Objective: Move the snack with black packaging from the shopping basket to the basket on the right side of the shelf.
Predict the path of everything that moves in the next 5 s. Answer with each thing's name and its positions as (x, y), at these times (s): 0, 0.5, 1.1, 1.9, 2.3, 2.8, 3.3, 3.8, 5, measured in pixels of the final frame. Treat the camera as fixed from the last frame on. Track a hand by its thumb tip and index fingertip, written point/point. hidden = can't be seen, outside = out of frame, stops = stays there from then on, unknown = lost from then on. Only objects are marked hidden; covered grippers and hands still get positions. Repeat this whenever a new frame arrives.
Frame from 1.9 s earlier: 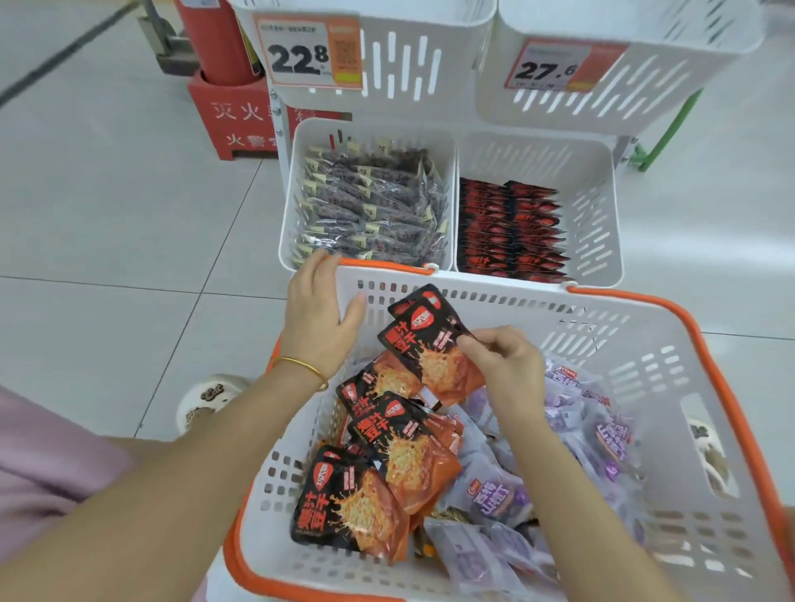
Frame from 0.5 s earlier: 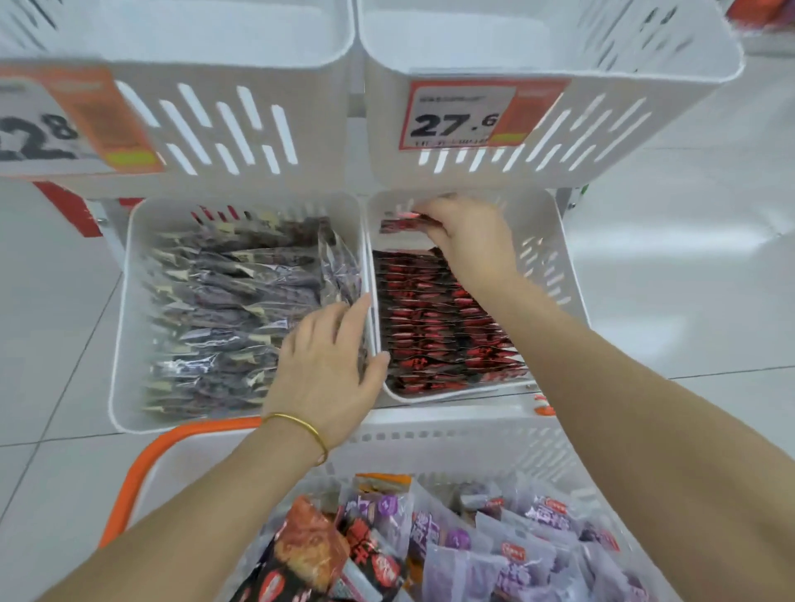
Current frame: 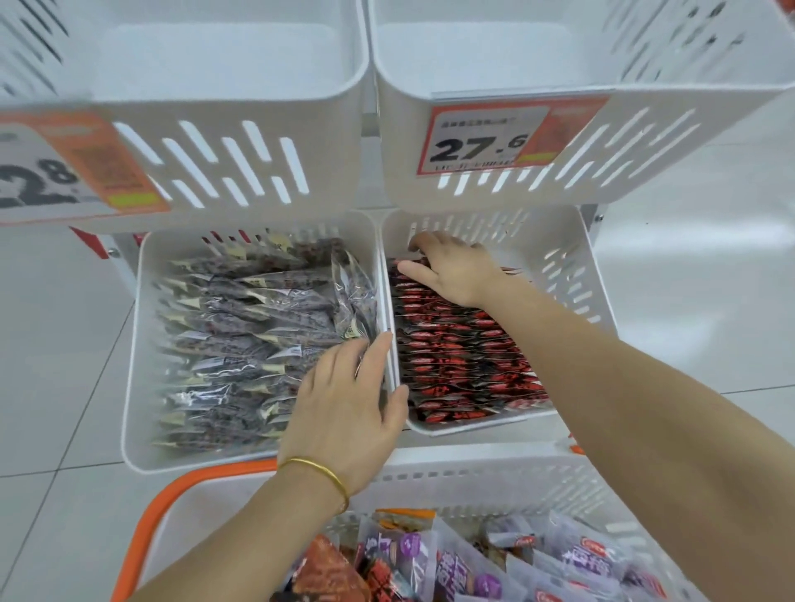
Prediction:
bunch of black and orange snack packets: (323, 577) (323, 577) outside (471, 546) (478, 532) (493, 430) (443, 248) (419, 240) (410, 245)
left hand: (399, 389)/(390, 325) (381, 378)/(363, 329) (192, 545)/(181, 458) outside/(355, 522) outside/(387, 463) (489, 476)/(418, 311) (411, 374)/(390, 319) (410, 376)/(397, 322) (409, 375)/(398, 319)
right hand: (401, 263)/(416, 247) (468, 526)/(455, 499) outside outside (549, 566)/(538, 497) (524, 473)/(498, 428) (474, 256)/(454, 232) (426, 242)/(445, 223) (422, 238)/(443, 242)

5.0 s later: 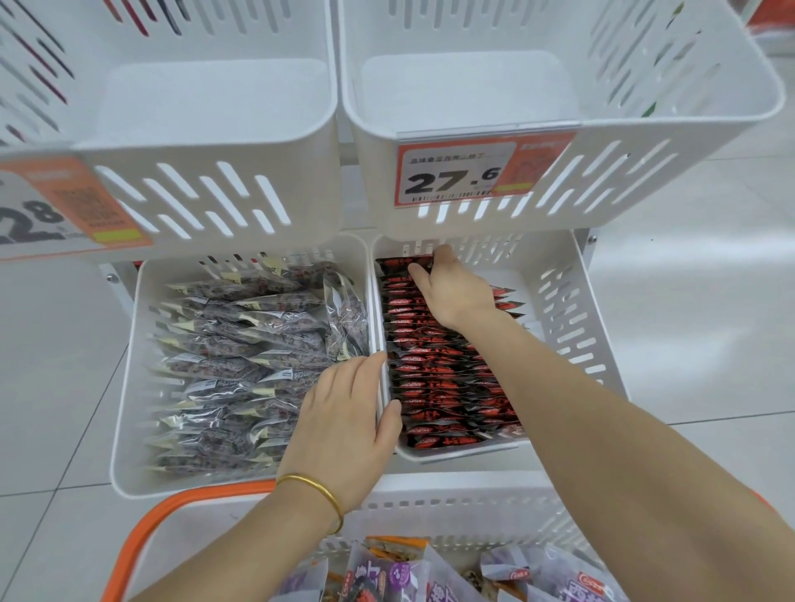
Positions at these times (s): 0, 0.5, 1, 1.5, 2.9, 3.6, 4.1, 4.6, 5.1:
black and orange snack packets: outside outside outside outside outside (419, 585) outside outside outside
left hand: (392, 404)/(386, 344) (371, 392)/(353, 353) (255, 568)/(242, 476) (269, 586)/(244, 477) (355, 582)/(327, 560) (395, 558)/(387, 498) (393, 598)/(395, 563) outside outside/(475, 481)
right hand: (414, 261)/(437, 264) (476, 531)/(461, 476) outside outside outside outside outside outside outside/(557, 587)

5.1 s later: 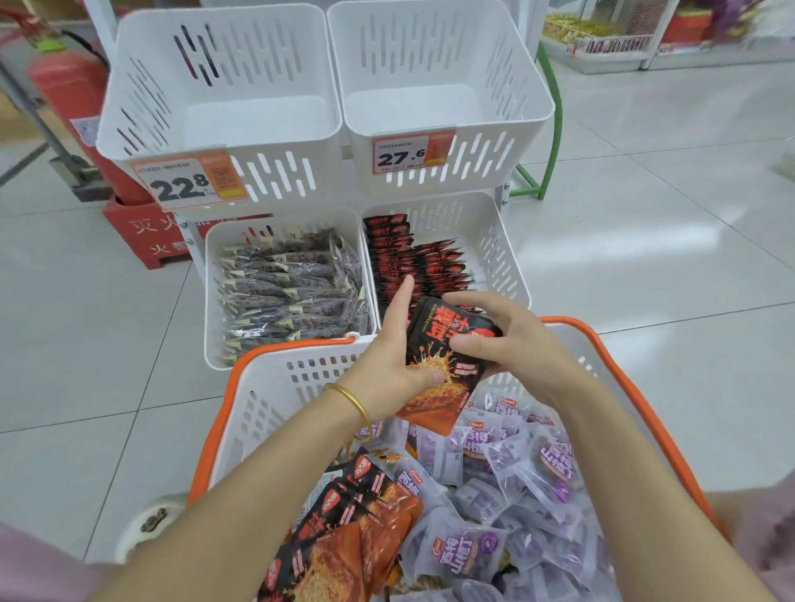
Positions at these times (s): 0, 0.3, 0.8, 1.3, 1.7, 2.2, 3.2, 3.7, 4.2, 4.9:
black and orange snack packets: (437, 360) (463, 276) (436, 226) (428, 235) (431, 235) (431, 235) (431, 235) (431, 235) (431, 235) hidden
black snack packet with white label: (446, 366) (469, 277) (437, 222) (430, 230) (432, 232) (432, 232) (432, 232) (432, 232) (432, 232) hidden
bunch of black and orange snack packets: (375, 503) (375, 503) (375, 503) (375, 503) (375, 503) (366, 509) (416, 409) (436, 365) (474, 222) (428, 227)
left hand: (443, 370)/(413, 270) (425, 311)/(394, 252) (420, 299)/(409, 287) (417, 299)/(408, 287) (382, 310)/(375, 294) (282, 428)/(276, 392) (414, 413)/(365, 343) (432, 378)/(386, 292) (425, 283)/(407, 247) (435, 289)/(421, 270)
right hand: (446, 341)/(445, 300) (474, 266)/(478, 254) (440, 223)/(439, 218) (428, 231)/(436, 215) (446, 342)/(440, 328) (349, 487)/(359, 446) (433, 408)/(426, 372) (447, 358)/(445, 307) (495, 216)/(490, 212) (434, 225)/(436, 213)

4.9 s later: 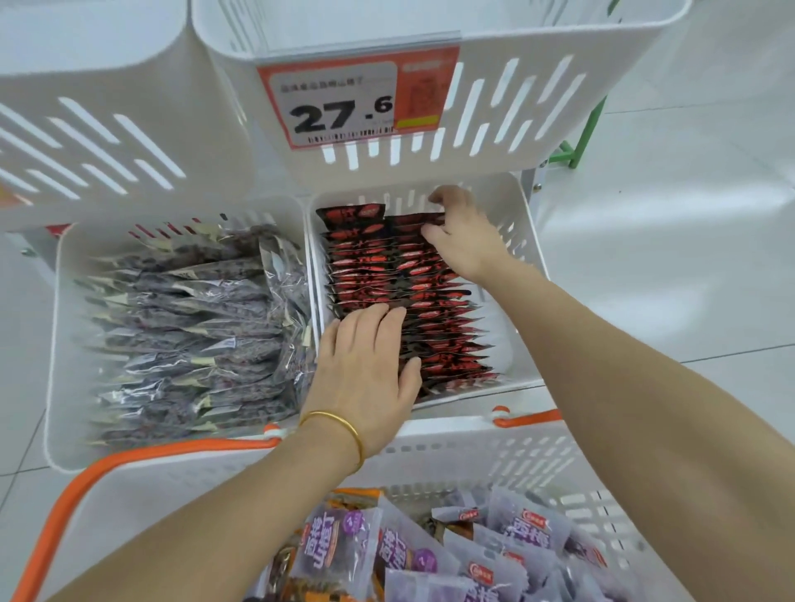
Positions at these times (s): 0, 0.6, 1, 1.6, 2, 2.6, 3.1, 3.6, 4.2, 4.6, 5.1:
bunch of black and orange snack packets: outside outside outside outside outside outside outside (409, 586) (463, 337) (406, 353) (402, 355)
left hand: (416, 355)/(399, 304) (407, 353)/(390, 310) (283, 463)/(283, 399) outside outside outside/(103, 575) outside/(219, 534) (387, 589)/(332, 423) (335, 366)/(321, 301) (315, 367)/(315, 299) (322, 365)/(316, 302)
right hand: (425, 223)/(429, 201) (448, 238)/(458, 208) (438, 510)/(418, 459) outside outside outside outside (422, 586)/(411, 487) (486, 336)/(481, 316) (427, 344)/(427, 343) (415, 347)/(403, 337)

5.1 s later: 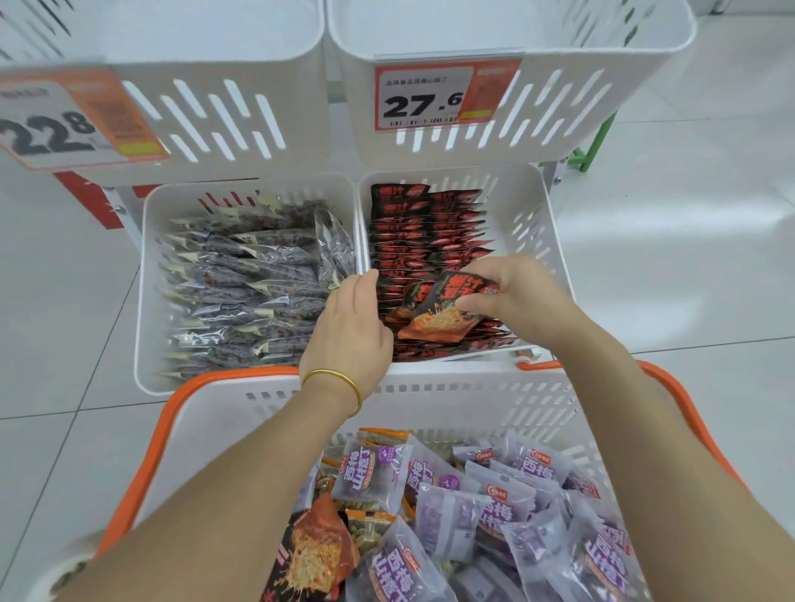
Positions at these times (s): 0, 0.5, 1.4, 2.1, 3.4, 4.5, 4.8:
bunch of black and orange snack packets: (445, 307) (453, 294) (474, 319) (478, 316) (474, 316) hidden hidden
left hand: (374, 315)/(370, 262) (393, 313)/(375, 264) (385, 295)/(381, 268) (396, 307)/(378, 270) (428, 274)/(415, 223) (439, 290)/(422, 243) (431, 290)/(418, 243)
right hand: (455, 301)/(447, 291) (472, 289)/(466, 276) (493, 317)/(483, 301) (477, 315)/(466, 302) (474, 259)/(475, 220) (469, 320)/(480, 310) (460, 307)/(465, 265)

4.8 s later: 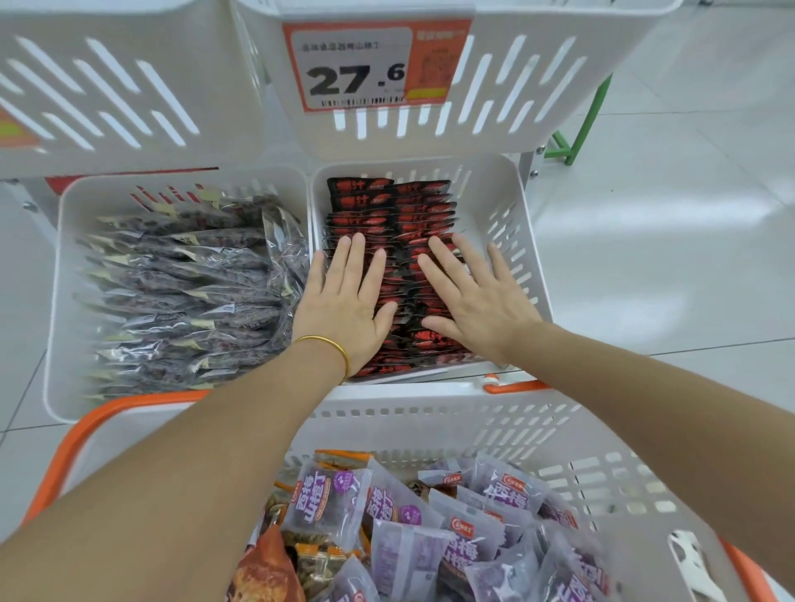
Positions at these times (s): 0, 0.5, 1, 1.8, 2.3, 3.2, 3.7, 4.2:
black and orange snack packet: (263, 571) (263, 571) (252, 588) (384, 516) (479, 395) (420, 389) (457, 351) (518, 336)
black snack packet with white label: hidden hidden (196, 595) (303, 558) (289, 417) (356, 313) (321, 367) (291, 345)
left hand: (392, 297)/(377, 244) (198, 490)/(211, 388) (101, 582)/(92, 479) (204, 524)/(228, 488) (177, 429)/(208, 400) (377, 443)/(308, 321) (296, 379)/(179, 256) (246, 311)/(189, 283)
right hand: (425, 316)/(433, 267) (321, 503)/(307, 452) (250, 593)/(270, 517) outside/(387, 585) (502, 435)/(525, 387) (421, 367)/(440, 333) (459, 363)/(486, 340) (533, 370)/(533, 348)

